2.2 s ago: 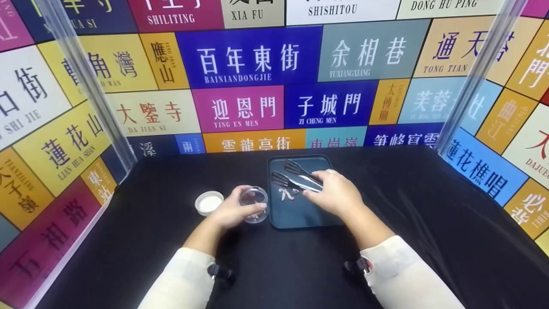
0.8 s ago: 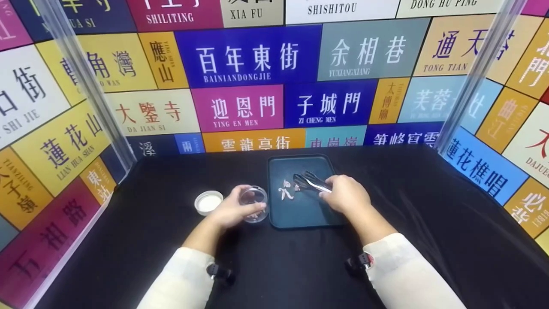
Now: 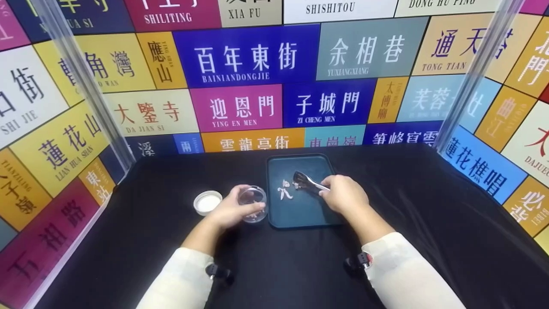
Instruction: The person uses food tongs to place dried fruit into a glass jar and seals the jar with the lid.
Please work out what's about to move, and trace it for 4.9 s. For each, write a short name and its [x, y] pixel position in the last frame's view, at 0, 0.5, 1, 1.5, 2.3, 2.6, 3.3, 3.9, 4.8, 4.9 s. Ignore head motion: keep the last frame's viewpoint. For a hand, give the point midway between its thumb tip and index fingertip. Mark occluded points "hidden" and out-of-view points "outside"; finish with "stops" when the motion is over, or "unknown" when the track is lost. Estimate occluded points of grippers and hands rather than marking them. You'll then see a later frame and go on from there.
metal tongs with black tips: [317, 185] [315, 182] [312, 179] [307, 178] [293, 180] [287, 182] [278, 187] [272, 190] stops
pale dried fruit strip: [296, 185] [296, 182] [293, 179] [286, 178] [271, 181] [265, 183] [255, 189] [250, 195] hidden hidden
right hand: [327, 185] [326, 183] [324, 180] [318, 180] [305, 182] [300, 183] [291, 187] [286, 192] [286, 191] unknown

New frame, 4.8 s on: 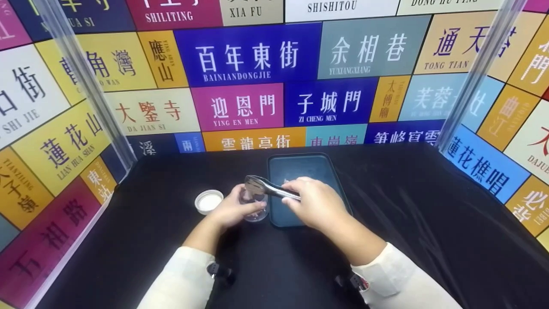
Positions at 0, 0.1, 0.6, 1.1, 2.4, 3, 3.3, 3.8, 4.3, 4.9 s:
metal tongs with black tips: [274, 189] [274, 189] [274, 188] [288, 181] [307, 187] [309, 187] [309, 186] [309, 184] [308, 181] [303, 181]

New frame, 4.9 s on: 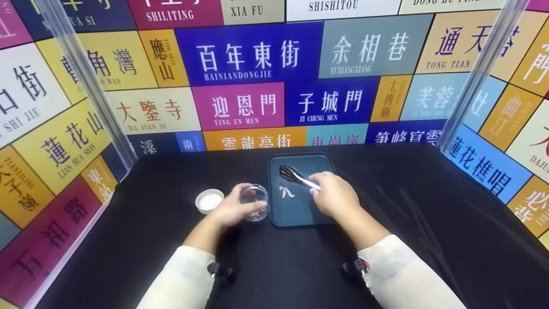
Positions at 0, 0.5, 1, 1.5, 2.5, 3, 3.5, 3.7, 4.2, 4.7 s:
metal tongs with black tips: [304, 180] [297, 180] [287, 182] [277, 188] [274, 188] [276, 185] [292, 179] [296, 180] [305, 182] [310, 187]
right hand: [316, 181] [310, 180] [302, 183] [292, 187] [288, 187] [289, 185] [304, 179] [308, 179] [318, 181] [324, 186]

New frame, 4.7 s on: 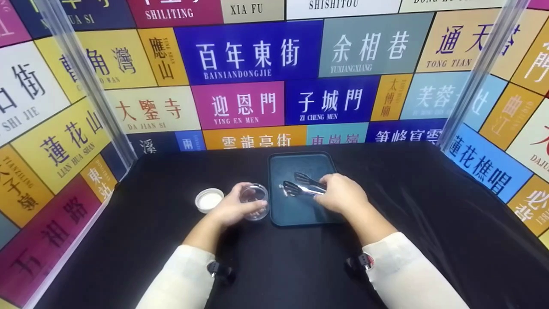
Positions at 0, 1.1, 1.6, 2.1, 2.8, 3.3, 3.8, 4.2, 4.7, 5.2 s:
metal tongs with black tips: [310, 186] [319, 183] [318, 182] [314, 179] [303, 177] [296, 178] [288, 180] [280, 184] [275, 187] [274, 188]
right hand: [324, 185] [331, 183] [330, 181] [325, 179] [315, 178] [309, 180] [301, 182] [294, 186] [290, 189] [289, 189]

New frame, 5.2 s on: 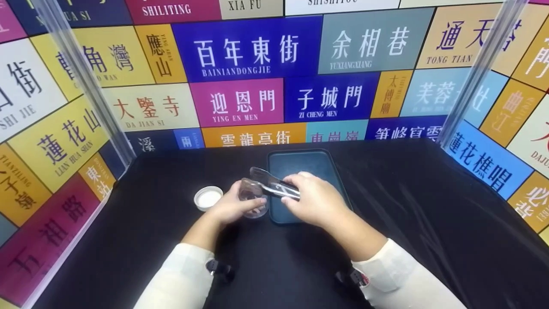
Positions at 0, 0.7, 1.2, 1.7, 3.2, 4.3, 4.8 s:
metal tongs with black tips: [274, 185] [287, 178] [299, 181] [306, 186] [306, 181] [296, 175] [289, 175]
pale dried fruit strip: [282, 189] [282, 189] [282, 189] [282, 189] [283, 177] [270, 169] [262, 171]
right hand: [288, 187] [299, 177] [312, 180] [318, 185] [317, 181] [308, 176] [301, 177]

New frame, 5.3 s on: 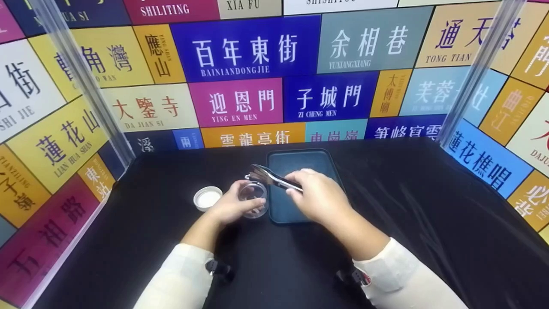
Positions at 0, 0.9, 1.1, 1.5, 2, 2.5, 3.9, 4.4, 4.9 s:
metal tongs with black tips: [279, 179] [274, 187] [274, 187] [274, 183] [303, 168] [327, 164] [384, 174] [376, 168] [389, 181]
right hand: [292, 181] [289, 187] [288, 187] [289, 182] [314, 166] [337, 163] [392, 173] [381, 156] [318, 154]

